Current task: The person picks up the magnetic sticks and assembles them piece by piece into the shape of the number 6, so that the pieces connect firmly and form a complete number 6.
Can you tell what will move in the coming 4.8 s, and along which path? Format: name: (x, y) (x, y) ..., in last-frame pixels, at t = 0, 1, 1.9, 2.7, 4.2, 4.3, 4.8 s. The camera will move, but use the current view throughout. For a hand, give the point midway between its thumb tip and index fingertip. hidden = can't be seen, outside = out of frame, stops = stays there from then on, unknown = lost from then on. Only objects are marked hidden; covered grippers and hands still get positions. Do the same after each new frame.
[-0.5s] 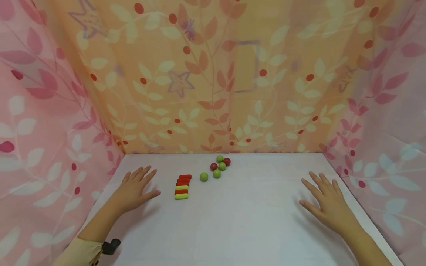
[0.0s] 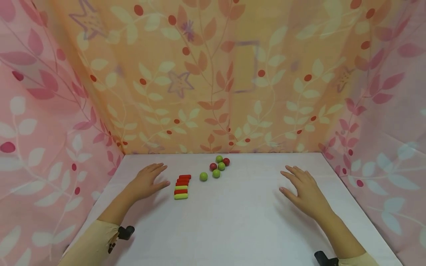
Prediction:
red magnetic stick: (185, 177) (185, 177) (185, 177) (185, 177) (187, 175) (190, 176) (208, 188)
green magnetic ball: (204, 177) (204, 177) (204, 177) (203, 177) (213, 177) (216, 177) (230, 189)
left hand: (166, 176) (177, 172) (182, 176) (182, 178) (184, 176) (187, 178) (205, 190)
right hand: (281, 182) (235, 172) (207, 172) (203, 177) (212, 178) (215, 179) (228, 189)

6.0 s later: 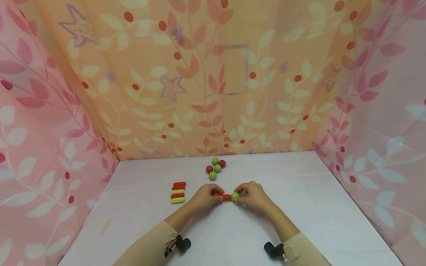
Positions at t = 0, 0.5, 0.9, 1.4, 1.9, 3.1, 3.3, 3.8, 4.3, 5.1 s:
green magnetic ball: (212, 176) (212, 176) (212, 176) (212, 176) (212, 176) (212, 176) (212, 177) (208, 187) (208, 194) (214, 196)
left hand: (223, 198) (223, 197) (223, 198) (221, 196) (204, 182) (212, 177) (211, 178) (209, 188) (209, 196) (214, 197)
right hand: (234, 199) (232, 197) (226, 198) stops

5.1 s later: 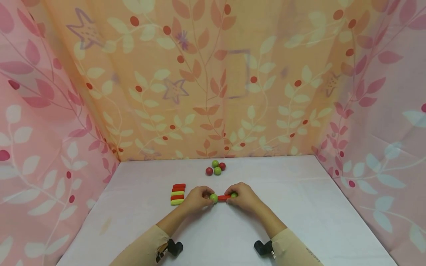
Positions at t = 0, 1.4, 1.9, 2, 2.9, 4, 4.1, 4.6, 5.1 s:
red magnetic stick: (179, 186) (179, 186) (179, 186) (179, 186) (179, 185) (178, 180) (179, 179) (190, 186) (201, 197)
left hand: (214, 199) (186, 180) (175, 180) (175, 182) (174, 184) (175, 183) (176, 183) (186, 190) (198, 202)

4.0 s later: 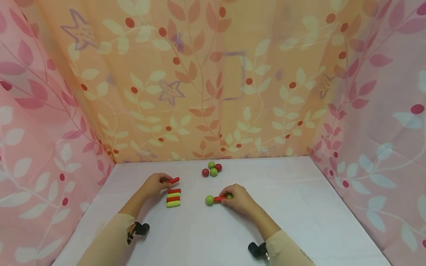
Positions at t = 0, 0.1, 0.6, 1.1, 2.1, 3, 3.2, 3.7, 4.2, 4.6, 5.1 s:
red magnetic stick: (174, 181) (175, 181) (186, 188) (197, 198) (204, 203) (207, 203) (207, 204) stops
left hand: (171, 185) (172, 184) (182, 192) (194, 203) (202, 208) (206, 210) stops
right hand: (219, 201) (219, 201) (219, 199) (219, 197) (219, 197) (219, 197) (219, 196) (219, 197) (218, 194) (217, 169) (218, 165)

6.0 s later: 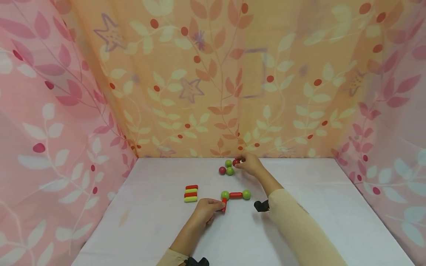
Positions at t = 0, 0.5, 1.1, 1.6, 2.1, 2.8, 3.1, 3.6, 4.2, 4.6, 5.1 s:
red magnetic ball: (236, 163) (236, 176) (233, 203) (230, 212) (227, 216) (224, 216) stops
left hand: (224, 207) (223, 206) (224, 207) (223, 206) (224, 207) (224, 206) (224, 207) (224, 207) (223, 208) (222, 208) (206, 192)
right hand: (235, 163) (234, 176) (231, 203) (229, 213) (225, 218) stops

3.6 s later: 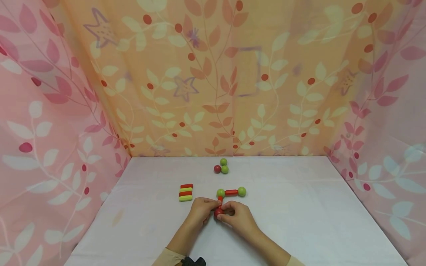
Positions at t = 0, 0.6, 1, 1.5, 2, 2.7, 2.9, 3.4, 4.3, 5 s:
red magnetic stick: (186, 186) (186, 186) (186, 186) (186, 186) (186, 186) (186, 186) (186, 185) (186, 185) (184, 181) (198, 204)
left hand: (219, 205) (218, 207) (217, 207) (201, 191) (181, 182) (181, 185) (181, 185) (180, 186) (179, 184) (193, 208)

